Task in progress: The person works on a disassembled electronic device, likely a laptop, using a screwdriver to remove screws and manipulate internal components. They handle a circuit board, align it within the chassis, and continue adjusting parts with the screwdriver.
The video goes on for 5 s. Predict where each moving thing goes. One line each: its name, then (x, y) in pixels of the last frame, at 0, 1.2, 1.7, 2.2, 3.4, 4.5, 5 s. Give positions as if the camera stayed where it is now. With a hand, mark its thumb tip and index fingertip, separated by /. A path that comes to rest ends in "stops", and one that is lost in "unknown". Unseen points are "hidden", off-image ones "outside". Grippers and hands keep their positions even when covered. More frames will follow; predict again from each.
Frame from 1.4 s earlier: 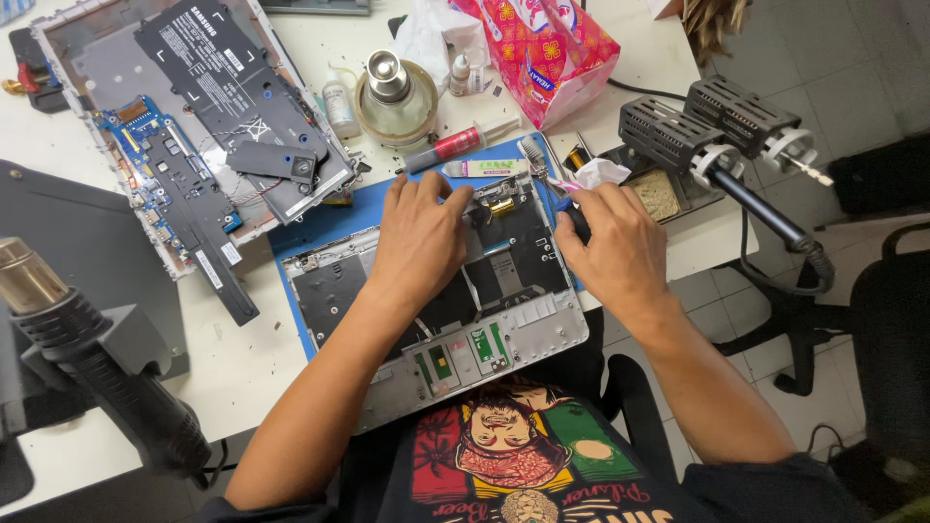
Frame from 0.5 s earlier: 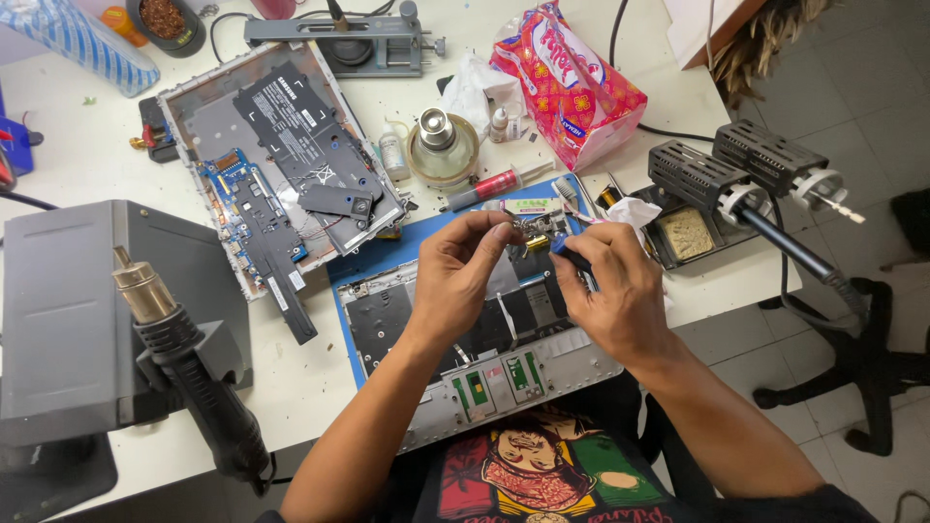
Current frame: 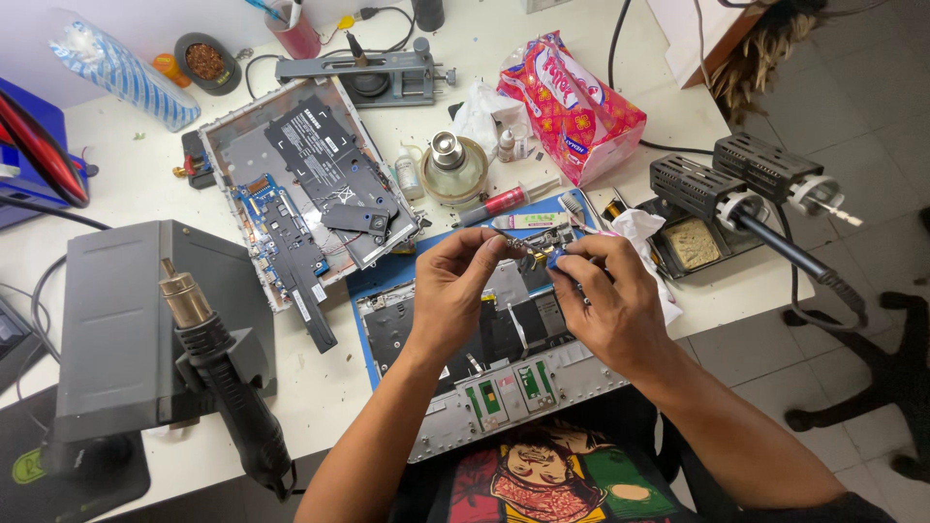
blue and black screwdriver: (555, 260) (530, 262) (538, 269) (543, 270) (627, 221) (583, 232) (530, 229)
left hand: (503, 239)/(508, 240) (479, 242)/(491, 241) (468, 235)/(490, 241) (470, 236)/(488, 241) (541, 273)/(538, 254) (542, 287)/(529, 268) (495, 269)/(500, 255)
right hand: (556, 264)/(560, 255) (534, 270)/(529, 259) (541, 276)/(538, 263) (546, 276)/(541, 266) (610, 221)/(626, 207) (560, 231)/(574, 210) (535, 228)/(519, 208)

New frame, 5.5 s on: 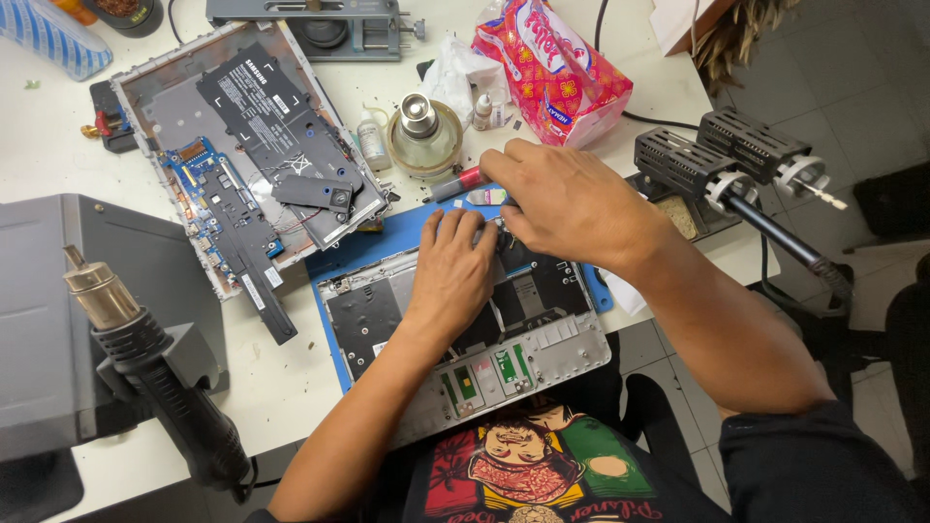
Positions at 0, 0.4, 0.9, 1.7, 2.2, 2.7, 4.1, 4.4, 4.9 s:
blue and black screwdriver: (510, 203) (520, 197) (519, 201) (521, 195) (521, 194) (520, 187) stops
right hand: (514, 206)/(500, 180) (514, 209)/(510, 181) (510, 209)/(499, 180) (503, 206)/(501, 165) (499, 211)/(485, 163) (498, 208)/(480, 168) (498, 201)/(488, 153) (496, 197)/(485, 154) (503, 210)/(485, 173)

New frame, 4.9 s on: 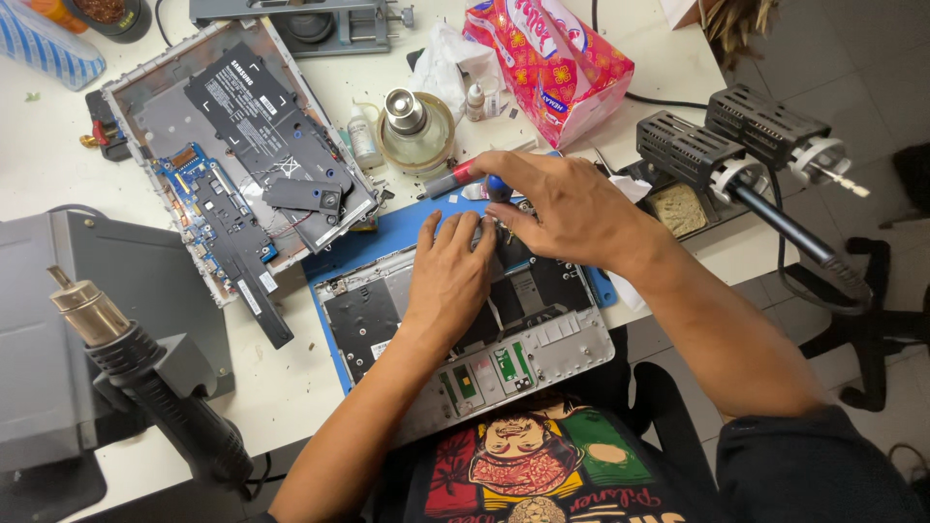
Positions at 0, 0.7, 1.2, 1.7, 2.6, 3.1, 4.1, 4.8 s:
blue and black screwdriver: (497, 190) (551, 174) (600, 239) (591, 243) (588, 248) stops
blue and black laptop motherboard: (221, 234) (221, 234) (221, 234) (221, 234) (221, 234) (221, 234) (282, 207) (393, 254)
left hand: (483, 249)/(490, 222) (477, 249)/(488, 219) (516, 263)/(530, 230) (550, 283)/(552, 257) (461, 303)/(451, 302) (343, 379)/(353, 379) (323, 359)/(279, 327) (344, 325)/(335, 284)
right hand: (492, 208)/(471, 171) (521, 185)/(532, 144) (583, 231)/(612, 251) (587, 236)/(604, 255) (470, 265)/(479, 263) (288, 315)/(267, 303) (373, 307)/(371, 219) (478, 276)/(481, 213)

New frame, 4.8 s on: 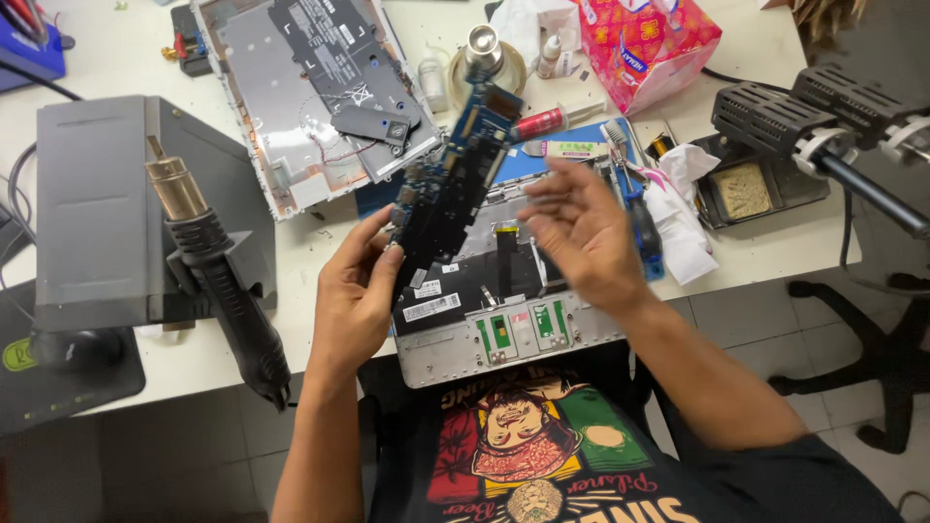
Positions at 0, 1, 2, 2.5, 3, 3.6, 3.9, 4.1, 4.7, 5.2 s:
blue and black laptop motherboard: (450, 189) (504, 166) (479, 193) (479, 210) (455, 198) (457, 201) (458, 202) (456, 201) (458, 203) (469, 206)
black flat ribbon cable: (507, 261) (507, 261) (507, 261) (507, 261) (507, 261) (496, 268) (495, 266) (495, 266) (501, 266) (539, 244)
left hand: (393, 253)/(390, 210) (419, 192)/(417, 150) (454, 248)/(412, 183) (451, 257)/(417, 192) (437, 250)/(393, 183) (440, 252)/(394, 187) (441, 254)/(396, 190) (439, 256)/(396, 192) (443, 257)/(398, 194) (451, 260)/(408, 195)
right hand: (533, 220)/(546, 157) (603, 155)/(606, 139) (571, 215)/(569, 187) (541, 294)/(545, 285) (529, 267)/(529, 263) (508, 256)/(516, 238) (504, 257)/(506, 236) (505, 256)/(512, 249) (533, 254)/(522, 229) (574, 226)/(570, 219)

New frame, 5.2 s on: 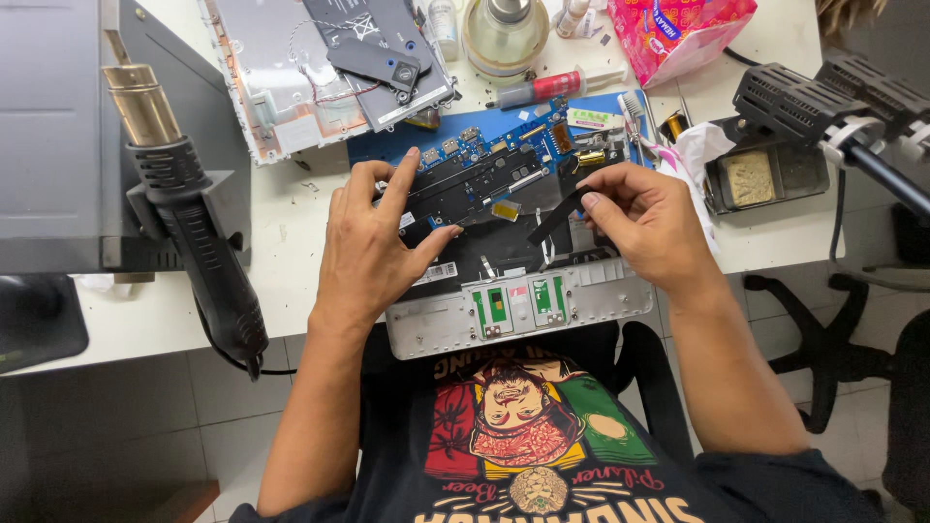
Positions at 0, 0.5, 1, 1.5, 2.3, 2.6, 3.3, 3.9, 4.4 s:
blue and black laptop motherboard: (480, 169) (495, 168) (491, 131) (481, 115) (495, 138) (489, 137) (500, 149) (517, 140) (513, 154)
black flat ribbon cable: (558, 215) (568, 215) (552, 182) (537, 164) (546, 87) (564, 65) (541, 93) (555, 89) (542, 100)
left hand: (452, 227)/(413, 151) (463, 223)/(440, 170) (417, 181)/(464, 206) (403, 162)/(464, 190) (418, 177)/(479, 203) (419, 184)/(478, 206) (427, 186)/(483, 213) (481, 175)/(505, 195) (520, 147)/(527, 142)
right hand: (585, 200)/(581, 193) (600, 198)/(598, 196) (584, 162)/(582, 152) (568, 155)/(570, 121) (576, 67)/(599, 56) (612, 43)/(613, 42) (585, 65)/(584, 59) (598, 61)/(598, 60) (580, 68)/(579, 72)

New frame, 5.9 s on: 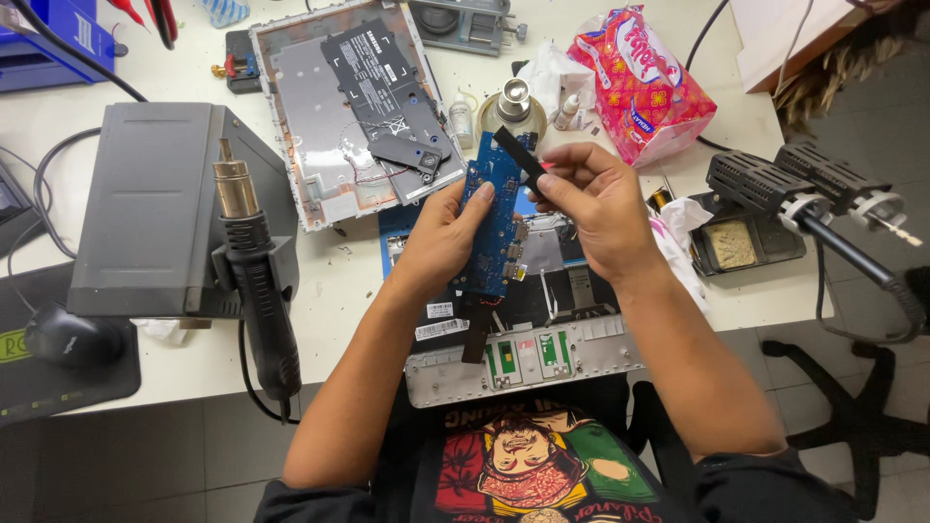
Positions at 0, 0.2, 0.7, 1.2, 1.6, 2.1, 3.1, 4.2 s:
black flat ribbon cable: (522, 160) (526, 165) (515, 170) (501, 172) (503, 168) (505, 162) (498, 172) (502, 175)
left hand: (498, 183)/(517, 209) (494, 179)/(515, 202) (490, 175)/(514, 194) (477, 175)/(503, 189) (495, 183)/(507, 190) (493, 182)/(504, 192) (486, 177)/(504, 197) (494, 184)/(503, 196)
right hand: (540, 176)/(546, 161) (532, 184)/(537, 178) (521, 180)/(522, 186) (510, 180)/(509, 187) (510, 181)/(508, 195) (508, 186)/(512, 202) (504, 192)/(505, 202) (508, 194)/(515, 208)

